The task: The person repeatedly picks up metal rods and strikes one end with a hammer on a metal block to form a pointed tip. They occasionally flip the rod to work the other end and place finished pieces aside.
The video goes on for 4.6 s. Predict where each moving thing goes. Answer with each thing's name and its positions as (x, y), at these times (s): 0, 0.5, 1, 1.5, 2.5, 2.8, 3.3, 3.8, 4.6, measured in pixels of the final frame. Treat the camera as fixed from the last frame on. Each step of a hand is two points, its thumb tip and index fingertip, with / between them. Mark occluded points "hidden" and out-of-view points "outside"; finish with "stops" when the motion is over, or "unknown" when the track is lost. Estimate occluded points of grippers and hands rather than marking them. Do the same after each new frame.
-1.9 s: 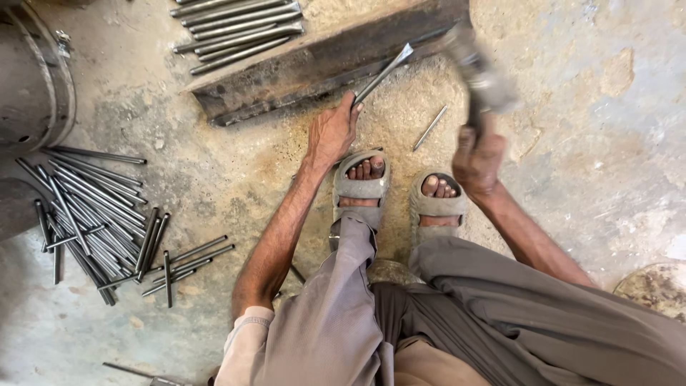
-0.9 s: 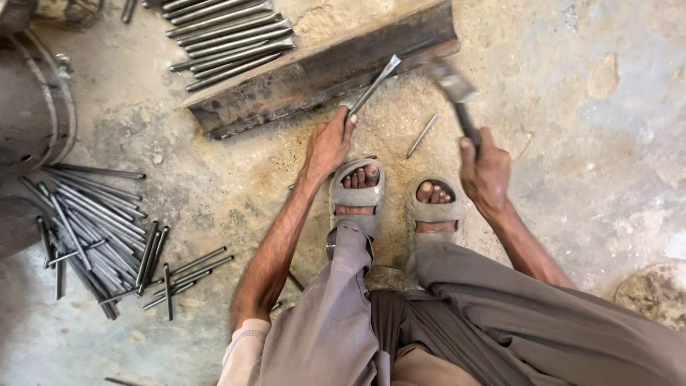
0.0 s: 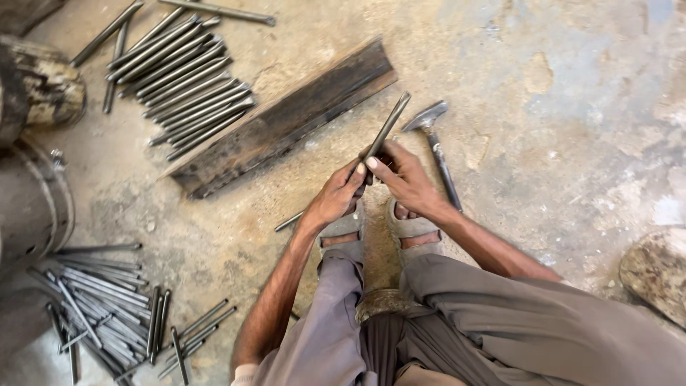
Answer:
steel rod with flattened tip: (385, 131) (501, 18) hidden hidden hidden hidden hidden hidden hidden
steel rod with flattened tip: hidden hidden hidden hidden (329, 102) (329, 100) (327, 104) (308, 118) (308, 118)
small thin metal punch: (387, 157) (387, 157) (387, 157) (387, 157) (390, 148) (389, 157) (394, 145) (389, 105) (352, 78)
left hand: (362, 168)/(370, 178) (312, 158)/(313, 158) (200, 92)/(191, 83) (190, 95)/(185, 75) (326, 112)/(328, 99) (324, 108)/(327, 95) (323, 107)/(327, 96) (363, 118)/(356, 98) (358, 87)/(353, 71)
right hand: (373, 164)/(370, 155) outside/(510, 6) (438, 139)/(455, 139) (442, 180)/(461, 170) (386, 161)/(400, 157) (389, 164)/(403, 157) (400, 156)/(407, 153) (398, 107)/(403, 107) (443, 182)/(460, 175)

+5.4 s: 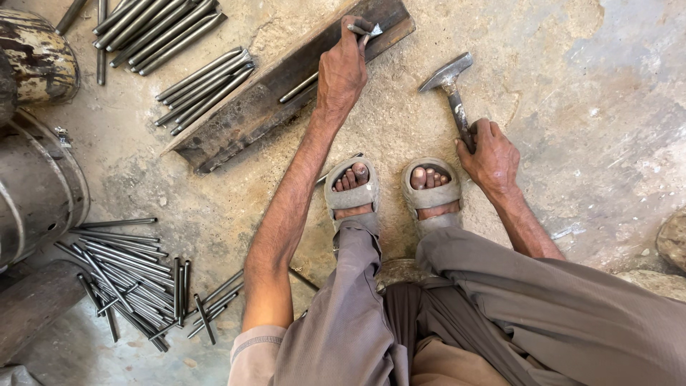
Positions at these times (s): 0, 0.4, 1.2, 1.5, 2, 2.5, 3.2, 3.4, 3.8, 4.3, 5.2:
hammer: (458, 107) (458, 108) (460, 105) (471, 100) (430, 66) (421, 51) (417, 59) (452, 41) (476, 28) (456, 43) (455, 100)
steel rod with flattened tip: (315, 78) (315, 78) (315, 78) (315, 78) (315, 78) (315, 78) (315, 78) (315, 78) (315, 78) (315, 78) (334, 58)
small thin metal punch: (358, 30) (358, 28) (363, 33) (370, 31) hidden hidden hidden hidden hidden hidden (435, 142)
left hand: (365, 37)/(362, 23) (362, 40)/(362, 25) (362, 39)/(365, 25) (359, 42)/(367, 19) (361, 35)/(370, 1) (365, 27)/outside (364, 29)/outside (367, 28)/outside (360, 24)/outside (366, 15)/outside (324, 79)/(302, 63)
right hand: (458, 144)/(476, 133) (458, 144)/(475, 132) (469, 138)/(482, 133) (477, 125)/(482, 132) (458, 91)/(464, 105) (464, 78)/(468, 84) (459, 77)/(466, 87) (473, 69)/(475, 82) (477, 69)/(478, 86) (465, 66)/(469, 61) (469, 124)/(461, 149)

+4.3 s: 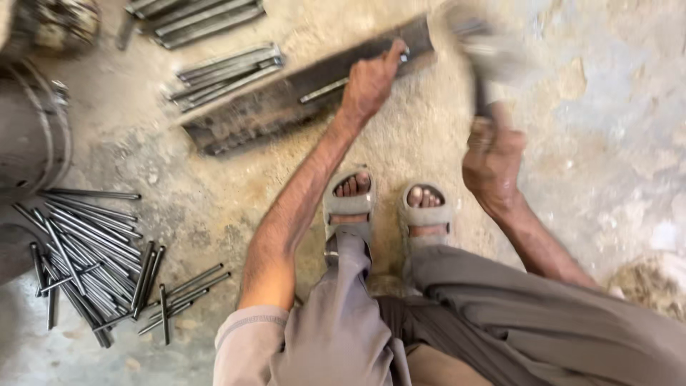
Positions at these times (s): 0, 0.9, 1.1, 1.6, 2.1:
hammer: (481, 86) (457, 138) (446, 136) (425, 122) (408, 109)
steel rod with flattened tip: (342, 83) (358, 79) (358, 82) (355, 114) (353, 111)
left hand: (392, 49)/(404, 32) (340, 96)/(323, 78) (340, 95)/(328, 78) (337, 137)/(333, 135) (342, 132)/(344, 139)
right hand: (481, 108)/(482, 105) (465, 161)/(454, 182) (457, 158)/(449, 181) (437, 140)/(440, 156) (422, 126)/(427, 139)

